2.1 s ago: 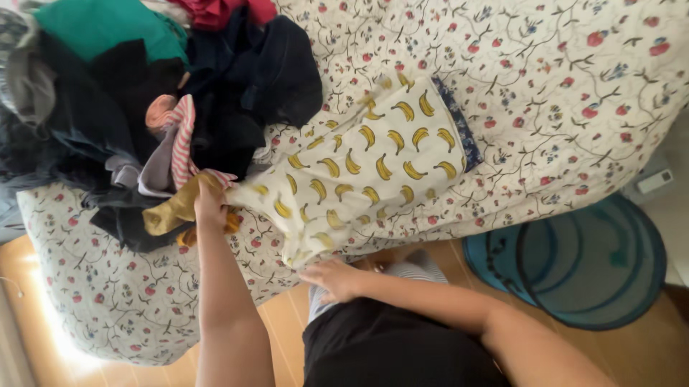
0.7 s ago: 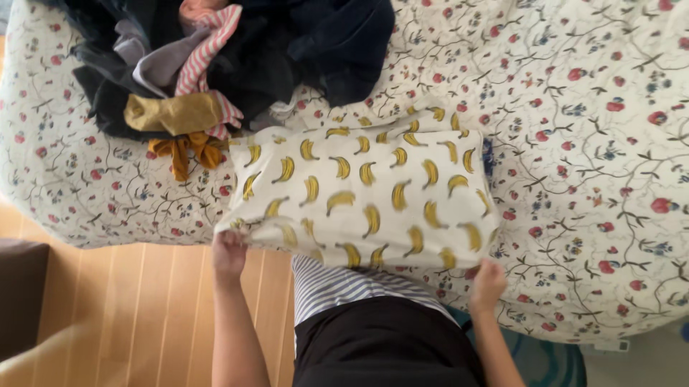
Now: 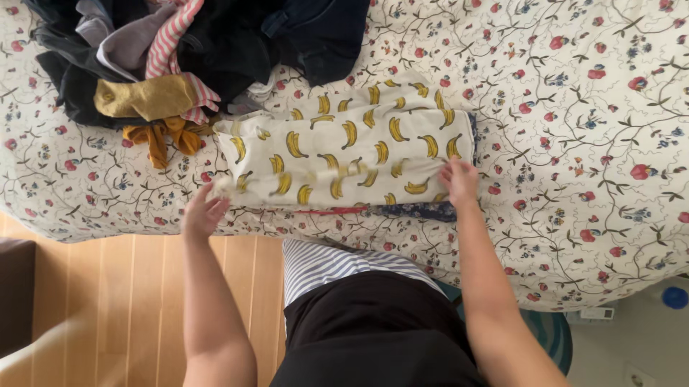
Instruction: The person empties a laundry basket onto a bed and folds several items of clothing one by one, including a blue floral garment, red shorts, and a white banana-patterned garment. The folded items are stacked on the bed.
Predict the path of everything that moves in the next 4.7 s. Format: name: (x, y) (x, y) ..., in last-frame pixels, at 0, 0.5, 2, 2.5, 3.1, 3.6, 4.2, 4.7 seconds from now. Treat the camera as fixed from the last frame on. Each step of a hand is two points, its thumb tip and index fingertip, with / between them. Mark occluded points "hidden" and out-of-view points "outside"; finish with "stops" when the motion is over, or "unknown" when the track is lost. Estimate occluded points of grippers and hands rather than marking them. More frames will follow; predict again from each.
white banana-patterned garment: (344, 151) (341, 148) (341, 190) (362, 211) (347, 208) (356, 196) (346, 193) (340, 190)
left hand: (212, 187)/(207, 193) (286, 188)/(271, 168) (209, 201)/(201, 195) (309, 217)/(315, 191) (332, 201)/(316, 180) (417, 210)/(407, 180) (413, 225)/(402, 191) (402, 164)/(402, 166)
right hand: (454, 162)/(459, 162) (372, 180)/(369, 161) (457, 158)/(458, 153) (456, 209)/(453, 204) (430, 152)/(434, 147) (477, 200)/(489, 204) (469, 201)/(469, 204) (402, 213)/(398, 194)

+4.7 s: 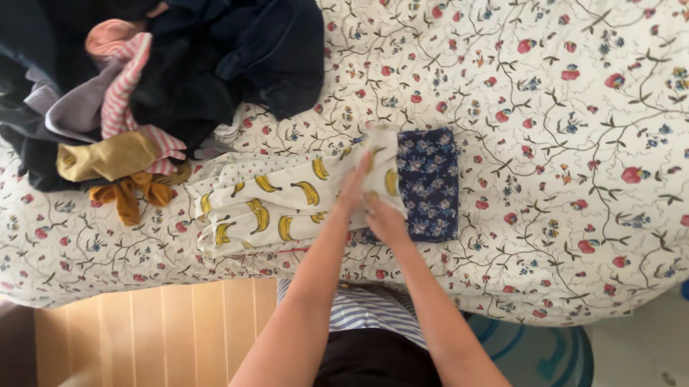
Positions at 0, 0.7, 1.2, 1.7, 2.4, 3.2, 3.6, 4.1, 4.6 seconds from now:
white banana-patterned garment: (307, 199) (309, 188) (301, 187) (299, 183) (283, 184) (242, 181) (241, 183) (241, 186) (231, 196)
left hand: (368, 165)/(370, 167) (347, 175)/(347, 163) (371, 211)/(358, 202) (369, 209)/(363, 205) (342, 201)/(327, 177) (209, 187)/(230, 188) (186, 186)/(209, 188) (192, 185)/(205, 186) (183, 176)/(193, 175)
right hand: (373, 215)/(365, 196) (379, 182)/(391, 160) (342, 140)/(349, 141) (342, 156)/(350, 149) (354, 144)/(365, 128) (272, 207)/(288, 182) (283, 172)/(291, 172) (267, 136)/(275, 134) (275, 223)/(273, 206)

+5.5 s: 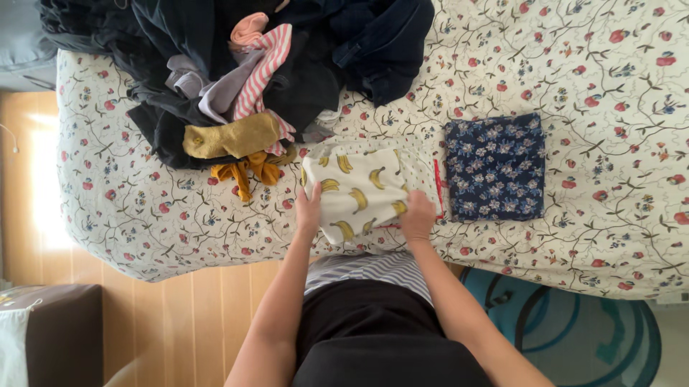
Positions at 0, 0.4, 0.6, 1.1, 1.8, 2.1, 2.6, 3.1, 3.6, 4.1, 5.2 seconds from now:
white banana-patterned garment: (355, 195) (353, 201) (357, 206) (332, 260) (512, 228) (520, 201) (502, 174) (493, 169) (525, 167) (450, 175) (449, 172)
left hand: (319, 184)/(314, 187) (302, 182)/(310, 187) (311, 187)/(302, 190) (323, 249)/(348, 241) (476, 228)/(486, 220) (479, 217)/(477, 204) (510, 216)/(495, 189) (514, 185)/(494, 174) (469, 165)/(470, 162) (375, 212)/(364, 204) (394, 162)/(393, 163)
right hand: (405, 204)/(406, 196) (403, 194)/(407, 186) (383, 186)/(394, 178) (307, 340)/(302, 314) (562, 211)/(559, 197) (571, 196)/(571, 172) (533, 187)/(550, 180) (521, 165)/(522, 165) (497, 163)/(503, 150) (462, 198)/(463, 187) (536, 112)/(530, 117)

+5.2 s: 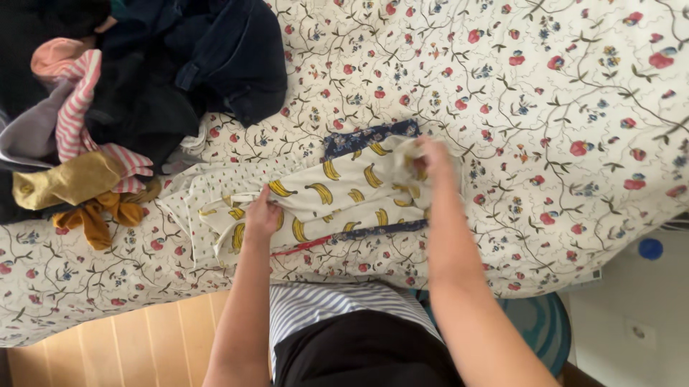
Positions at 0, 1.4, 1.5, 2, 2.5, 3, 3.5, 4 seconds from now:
white banana-patterned garment: (328, 196) (345, 181) (342, 179) (342, 176) (338, 175) (344, 183) (349, 198) (355, 201)
left hand: (265, 185)/(269, 185) (280, 173)/(263, 163) (287, 184)/(266, 175) (290, 160)/(279, 148) (308, 193)/(300, 171) (304, 205)/(293, 183) (304, 222)/(284, 209) (305, 221)/(294, 203)
right hand: (419, 131)/(417, 136) (442, 121)/(444, 116) (435, 141)/(438, 136) (433, 151)/(441, 145) (437, 158)/(443, 153) (425, 194)/(436, 178) (443, 191)/(457, 185) (443, 189)/(449, 176)

